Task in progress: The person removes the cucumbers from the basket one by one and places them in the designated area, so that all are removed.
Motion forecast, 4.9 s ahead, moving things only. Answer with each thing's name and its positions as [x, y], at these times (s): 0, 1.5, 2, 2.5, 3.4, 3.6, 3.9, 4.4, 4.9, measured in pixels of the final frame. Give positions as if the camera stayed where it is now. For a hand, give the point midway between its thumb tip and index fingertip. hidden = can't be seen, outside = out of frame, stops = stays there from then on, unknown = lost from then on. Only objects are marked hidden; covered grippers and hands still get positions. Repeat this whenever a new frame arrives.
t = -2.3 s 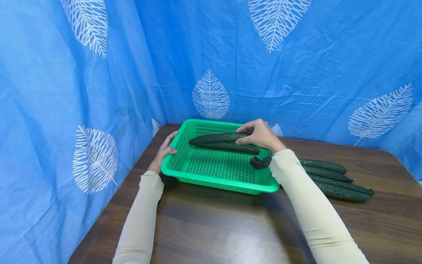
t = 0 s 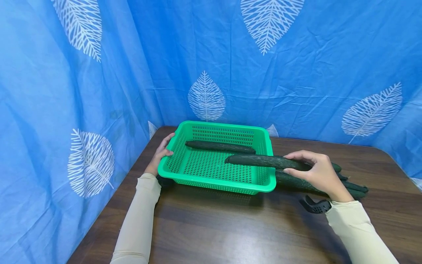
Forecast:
dark green cucumber: [269, 161] [316, 188] [321, 195] [313, 194] [309, 197] stops
right hand: [287, 165] [336, 190] [342, 198] [323, 197] [316, 200] [316, 196] [312, 190] [300, 181] [287, 172]

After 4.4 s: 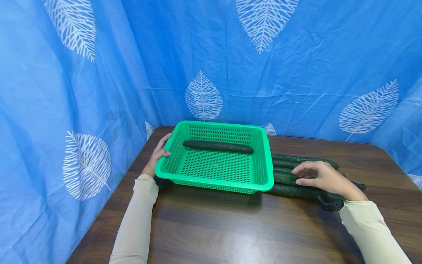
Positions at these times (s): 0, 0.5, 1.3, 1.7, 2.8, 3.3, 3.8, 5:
right hand: [297, 179] [285, 171] [268, 158] [257, 151] [236, 138] [232, 135] [227, 135] [224, 144]

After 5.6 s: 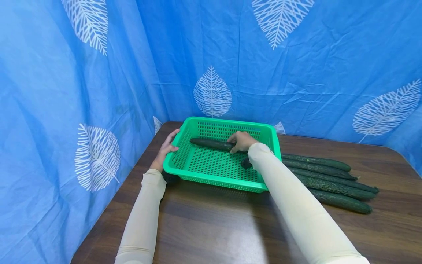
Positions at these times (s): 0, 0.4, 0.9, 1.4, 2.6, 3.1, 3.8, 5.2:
dark green cucumber: [224, 146] [224, 146] [225, 142] [226, 140] [231, 138] [239, 142] [256, 151] [292, 175]
right hand: [230, 148] [231, 147] [232, 143] [233, 140] [246, 139] [258, 145] [278, 156] [315, 184]

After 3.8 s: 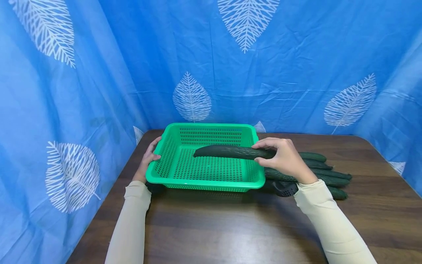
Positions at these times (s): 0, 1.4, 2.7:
dark green cucumber: [235, 152] [271, 172] [294, 194]
right hand: [256, 154] [292, 177] [315, 197]

